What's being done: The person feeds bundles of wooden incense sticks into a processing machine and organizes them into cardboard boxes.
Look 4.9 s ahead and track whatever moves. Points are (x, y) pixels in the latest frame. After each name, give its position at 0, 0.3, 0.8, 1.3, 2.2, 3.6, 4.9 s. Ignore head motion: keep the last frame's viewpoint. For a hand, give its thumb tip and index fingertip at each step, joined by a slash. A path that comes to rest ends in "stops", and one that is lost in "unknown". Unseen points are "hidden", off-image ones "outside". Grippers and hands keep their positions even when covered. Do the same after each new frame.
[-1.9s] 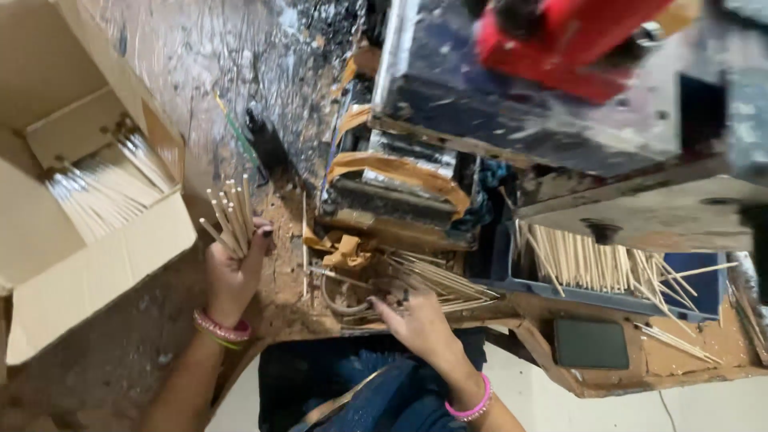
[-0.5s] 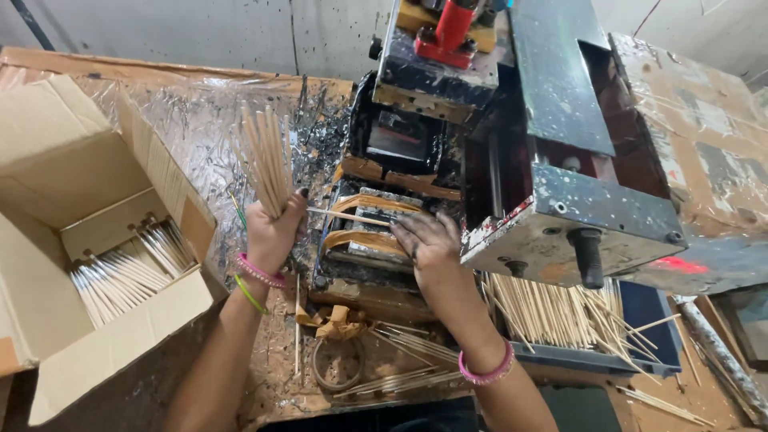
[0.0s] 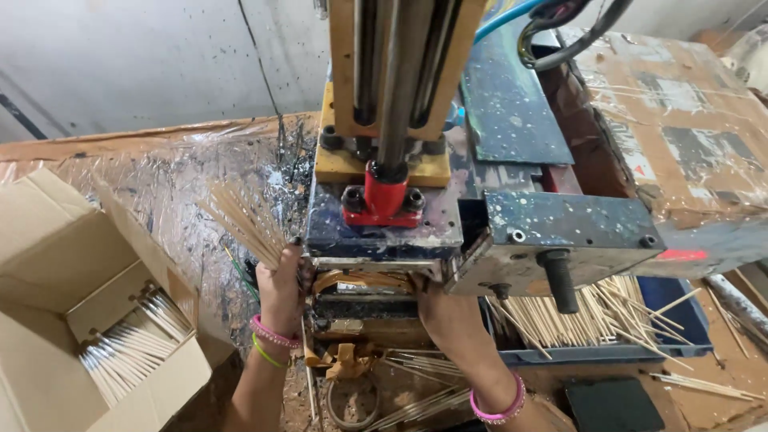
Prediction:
bundle of thin wooden brushes: (250, 228) (252, 240) (254, 359) (261, 246) (243, 244) (257, 221) (219, 252)
thin wooden brush: hidden hidden hidden (352, 289) (344, 262) hidden hidden
left hand: (294, 245)/(298, 259) (289, 254)/(304, 256) (292, 363)/(294, 358) (288, 281)/(289, 294) (276, 258)/(292, 266) (293, 248)/(290, 269) (271, 259)/(282, 256)
right hand: (423, 282)/(419, 269) (430, 281)/(425, 261) (512, 353)/(521, 334) (417, 318)/(410, 308) (415, 279)/(420, 278) (429, 283)/(424, 259) (402, 301)/(384, 286)

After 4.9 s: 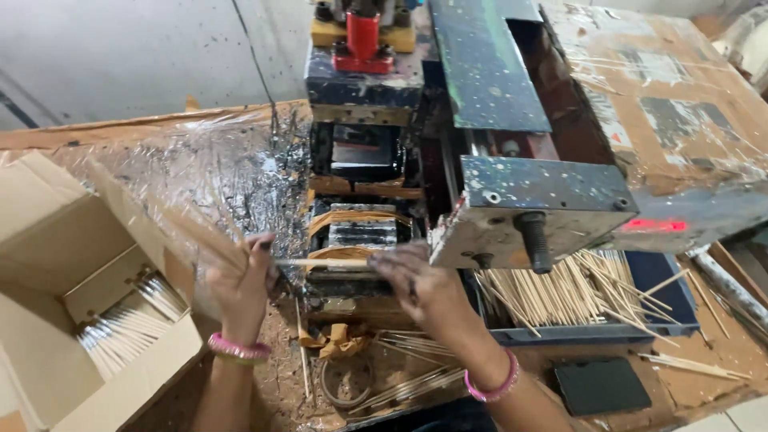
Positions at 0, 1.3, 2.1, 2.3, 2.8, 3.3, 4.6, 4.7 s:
bundle of thin wooden brushes: (214, 240) (227, 349) (240, 199) (254, 200) (242, 253) (353, 358) (233, 249) (216, 274)
thin wooden brush: (326, 262) (509, 311) hidden hidden hidden hidden hidden hidden
thin wooden brush: hidden hidden (336, 230) (345, 242) (369, 277) hidden hidden hidden
thin wooden brush: hidden hidden hidden hidden hidden (402, 344) (339, 259) (366, 286)
left hand: (265, 244)/(276, 242) (253, 351)/(261, 343) (280, 214)/(285, 236) (288, 217)/(296, 234) (266, 271)/(270, 255) (331, 356)/(336, 341) (270, 260)/(275, 243) (254, 292)/(251, 270)
right hand: (397, 278)/(377, 264) (505, 324)/(513, 309) (401, 250)/(390, 232) (413, 257)/(400, 236) (450, 289)/(443, 275) (431, 352)/(423, 322) (412, 265)/(405, 253) (440, 296)/(437, 282)

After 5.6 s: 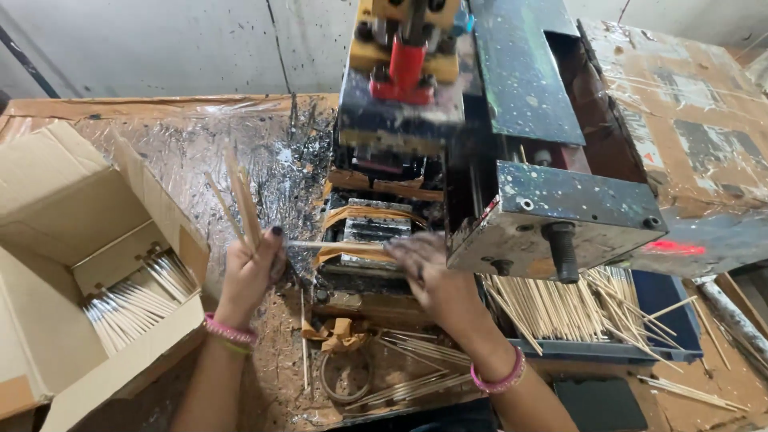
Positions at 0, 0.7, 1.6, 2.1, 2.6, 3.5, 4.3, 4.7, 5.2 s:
bundle of thin wooden brushes: (244, 210) (271, 220) (291, 277) (264, 195) (251, 222) (279, 224) (271, 193) (209, 319) (226, 364)
thin wooden brush: (338, 245) (355, 229) hidden hidden hidden hidden hidden hidden hidden
thin wooden brush: hidden hidden (382, 307) (357, 232) (343, 246) hidden hidden hidden hidden
thin wooden brush: hidden hidden hidden hidden hidden (367, 269) (359, 227) (359, 340) (375, 373)
left hand: (276, 237)/(283, 265) (295, 246)/(304, 265) (320, 291)/(328, 290) (298, 221)/(309, 213) (272, 240)/(298, 233) (302, 254)/(307, 273) (299, 213)/(307, 238) (279, 322)/(283, 354) (297, 364)/(308, 388)
right hand: (404, 273)/(389, 255) (423, 247)/(430, 237) (439, 317)/(437, 310) (420, 250)/(416, 237) (419, 261)/(421, 250) (430, 288)/(421, 275) (422, 247)/(424, 237) (427, 343)/(430, 329) (443, 372)/(444, 362)

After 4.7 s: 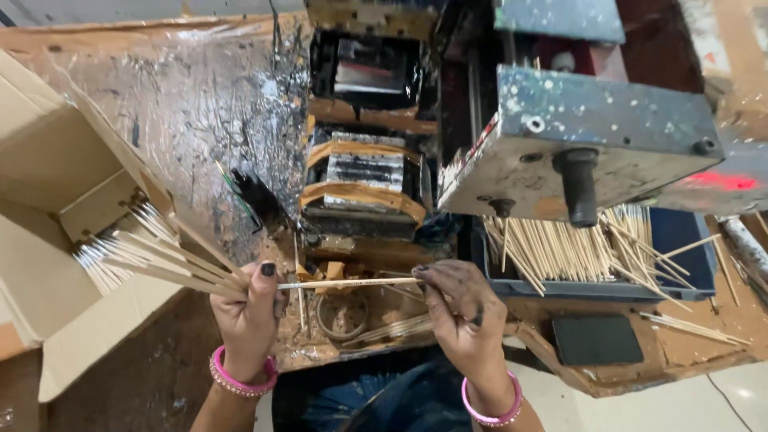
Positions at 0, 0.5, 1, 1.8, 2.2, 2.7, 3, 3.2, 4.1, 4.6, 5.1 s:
bundle of thin wooden brushes: (186, 264) (210, 309) (226, 296) (381, 321) (236, 168) (242, 124) (243, 123) (237, 145) (304, 243) (241, 111) (241, 151)
thin wooden brush: (350, 282) (369, 314) (370, 302) hidden hidden hidden hidden hidden hidden hidden hidden
thin wooden brush: hidden hidden hidden (415, 304) (341, 208) (337, 186) (334, 172) (333, 165) hidden hidden hidden
thin wooden brush: hidden hidden hidden hidden hidden hidden hidden hidden (369, 255) (341, 158) (328, 184)
left hand: (264, 265)/(273, 296) (286, 307)/(302, 328) (297, 293)/(312, 311) (363, 320)/(373, 307) (274, 199)/(287, 219) (274, 154)/(281, 178) (266, 155)/(284, 184) (255, 170)/(275, 193) (311, 266)/(317, 272) (277, 149)/(283, 167) (254, 173)/(271, 160)
right hand: (424, 284)/(427, 270) (441, 312)/(442, 302) (439, 305)/(442, 296) (448, 301)/(453, 275) (419, 220)/(397, 201) (412, 191)/(408, 185) (408, 188)/(420, 187) (410, 186)/(423, 182) (423, 262)/(419, 250) (403, 178)/(398, 161) (416, 206)/(416, 191)

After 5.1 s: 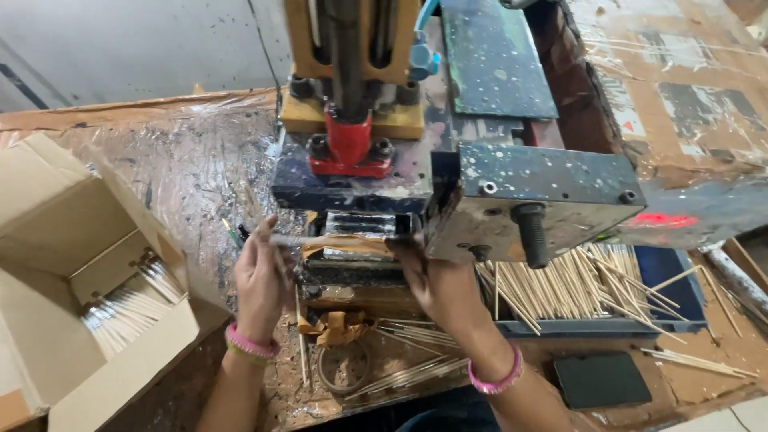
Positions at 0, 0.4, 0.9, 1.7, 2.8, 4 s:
bundle of thin wooden brushes: (256, 216) (282, 276) (268, 222) (265, 198) (256, 206) (370, 251)
thin wooden brush: hidden hidden (340, 260) (339, 213) hidden hidden
left hand: (267, 235)/(282, 223) (278, 301)/(283, 298) (279, 262)/(285, 275) (280, 226)/(295, 242) (279, 236)/(289, 248) (335, 289)/(342, 277)
right hand: (414, 258)/(414, 245) (544, 312)/(548, 301) (410, 275)/(399, 260) (405, 227)/(409, 223) (401, 262)/(386, 242) unknown

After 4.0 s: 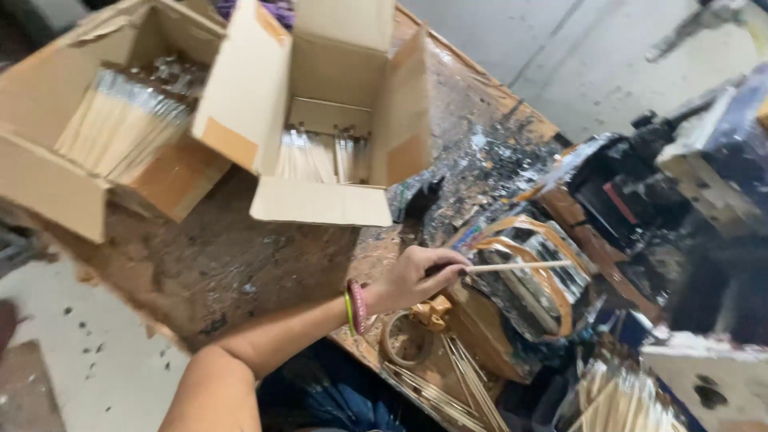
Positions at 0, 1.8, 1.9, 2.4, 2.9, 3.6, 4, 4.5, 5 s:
open cardboard box: (326, 120) (275, 105) (274, 116) (289, 155) (279, 125) (321, 105) stops
bundle of thin wooden brushes: (312, 158) (312, 158) (312, 158) (290, 161) (286, 182) (381, 168) (438, 232) (462, 137) (461, 143)
thin wooden brush: hidden hidden hidden hidden hidden hidden (492, 288) (502, 208) (507, 214)
left hand: (456, 272)/(465, 267) (261, 212)/(262, 202) (269, 231)/(268, 231) (278, 207)/(315, 189) (299, 170)/(306, 163) (365, 204)/(365, 200) (419, 276)/(438, 251) (464, 168)/(463, 170) (456, 181)/(454, 180)

